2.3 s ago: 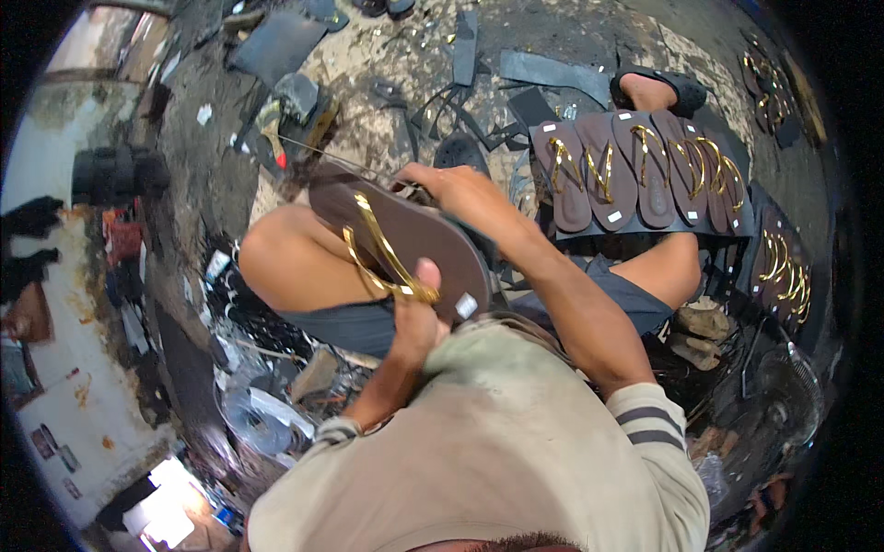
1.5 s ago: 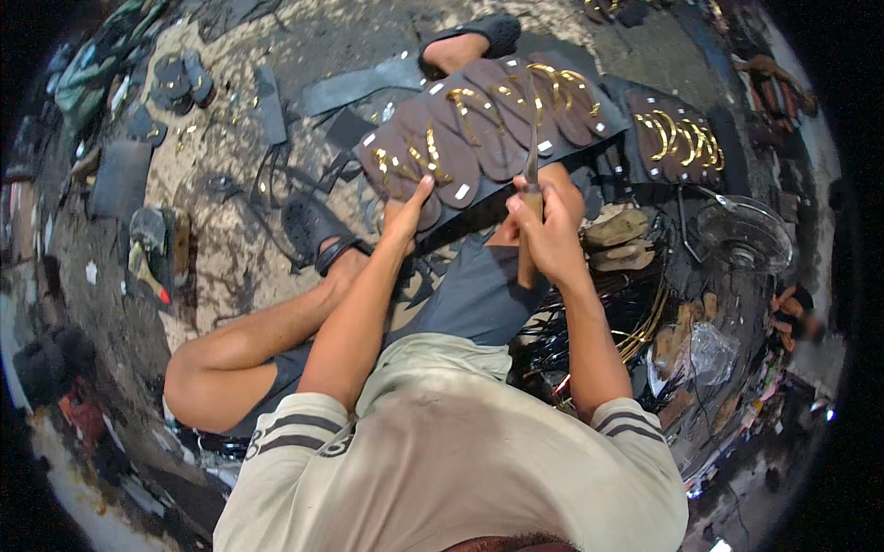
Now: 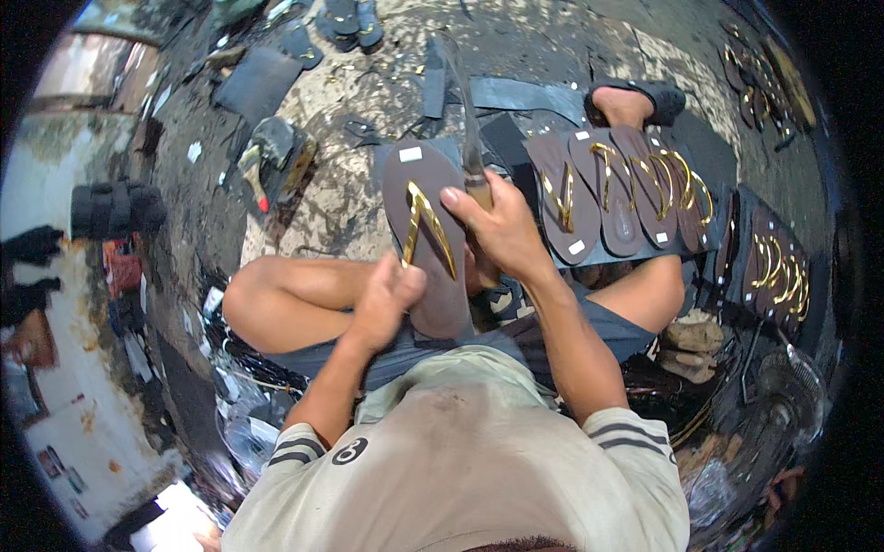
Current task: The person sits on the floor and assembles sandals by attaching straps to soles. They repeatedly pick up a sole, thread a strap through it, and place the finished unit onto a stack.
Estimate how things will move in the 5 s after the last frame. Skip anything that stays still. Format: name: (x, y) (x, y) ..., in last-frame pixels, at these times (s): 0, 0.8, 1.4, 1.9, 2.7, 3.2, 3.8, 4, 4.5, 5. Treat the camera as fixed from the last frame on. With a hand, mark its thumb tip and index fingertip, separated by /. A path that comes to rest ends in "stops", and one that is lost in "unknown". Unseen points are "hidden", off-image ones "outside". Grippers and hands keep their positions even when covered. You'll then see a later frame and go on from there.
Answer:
long knife with wooden handle: (472, 159) (390, 284) (499, 128) (453, 268) (304, 245) (391, 159) (416, 281) (370, 294) (377, 308) (444, 266)
brown sandal with gold straps: (427, 237) (370, 355) (354, 279) (319, 274) (324, 295) (384, 301) (358, 363) (367, 365) (396, 370) (310, 259)
left hand: (411, 256)/(417, 241) (349, 297)/(371, 294) (348, 296)/(369, 237) (335, 275)/(357, 250) (338, 313)/(362, 287) (379, 318)/(397, 300) (357, 303)/(377, 294) (383, 328)/(387, 309) (414, 346)/(422, 322) (329, 236)/(351, 226)
right hand: (446, 197)/(452, 190) (432, 304)/(405, 277) (454, 179)/(455, 166) (477, 295)/(473, 275) (334, 253)/(333, 240) (363, 217)/(374, 203) (457, 303)/(441, 275) (443, 308)/(422, 283) (457, 301)/(413, 282) (454, 287)/(448, 259)

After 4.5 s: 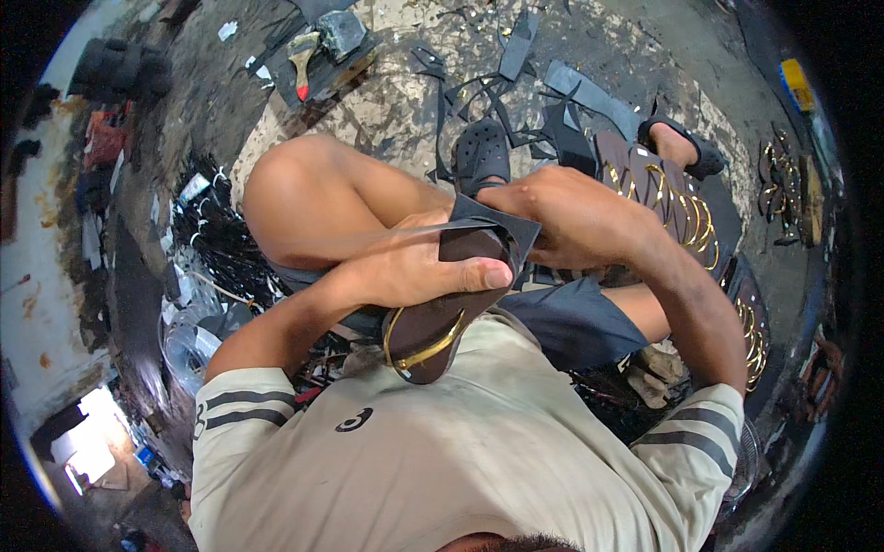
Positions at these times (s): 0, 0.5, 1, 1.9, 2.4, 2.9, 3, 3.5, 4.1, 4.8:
long knife with wooden handle: (442, 228) (505, 212) (507, 197) (596, 313) (609, 209) (606, 117) (610, 100) (538, 222) (504, 193) (543, 194)
brown sandal with gold straps: (449, 301) (404, 142) (435, 144) hidden hidden hidden hidden hidden hidden hidden
brown sandal with gold straps: (615, 166) (615, 166) (615, 166) (616, 178) (599, 171) (589, 212) (562, 172) (484, 235) (466, 271) (443, 119)
rubber sheet with attached sandals: (677, 207) (677, 207) (677, 207) (662, 220) (647, 216) (651, 215) (662, 215) stops
left hand: (495, 277)/(485, 258) (427, 131)/(442, 134) (449, 153)/(464, 161) (617, 152)/(607, 163) (596, 149)/(589, 159) (575, 187)/(560, 187) (556, 178)/(548, 185) (496, 159)/(491, 180) (494, 249)/(495, 234) (442, 108)/(470, 111)
right hand: (532, 247)/(494, 212) (506, 237)/(514, 207) (498, 182)/(490, 205) (585, 325)/(596, 321) (583, 252)/(586, 243) (597, 123)/(591, 134) (600, 110)/(582, 123) (525, 236)/(545, 202) (510, 213)/(501, 184) (516, 209)/(534, 191)

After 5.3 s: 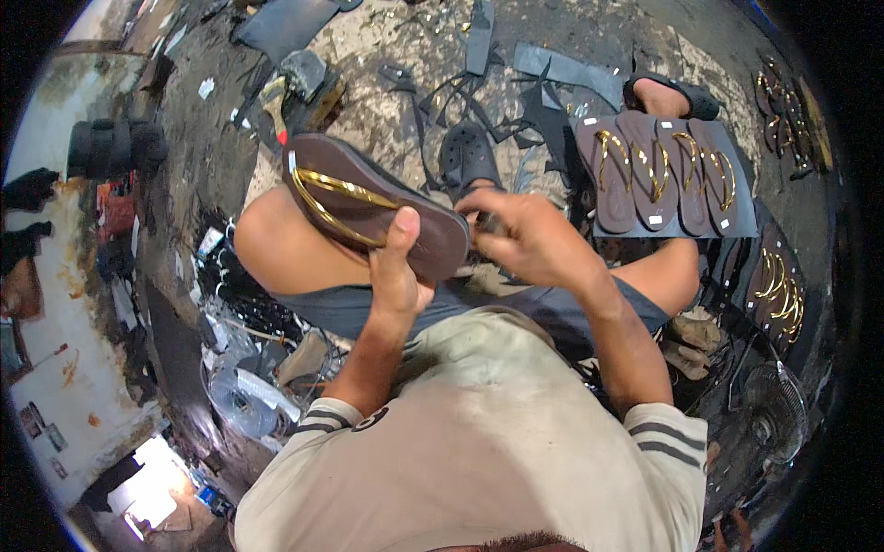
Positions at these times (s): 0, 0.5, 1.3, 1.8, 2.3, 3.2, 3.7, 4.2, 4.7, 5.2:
long knife with wooden handle: (479, 219) (490, 260) (478, 106) (460, 263) (401, 219) (517, 219) (475, 184) (432, 157) (761, 195) (656, 255)
brown sandal with gold straps: (376, 207) (378, 191) (431, 206) (410, 295) (428, 302) (395, 156) (391, 181) (411, 229) (792, 107) hidden
left hand: (403, 211)/(433, 207) (377, 197)/(398, 199) (369, 209)/(389, 183) (374, 216)/(385, 214) (424, 249)/(432, 230) (387, 147)/(422, 135) (376, 187)/(417, 171) (396, 226)/(411, 202) (578, 184)/(565, 188) (625, 181)/(592, 184)
right hand: (478, 237)/(470, 211) (482, 267)/(476, 236) (443, 165)/(451, 153) (468, 281)/(466, 258) (463, 249)/(453, 221) (517, 242)/(524, 207) (511, 222)/(513, 195) (439, 198)/(447, 172) (747, 179)/(735, 167) (639, 269)/(640, 263)

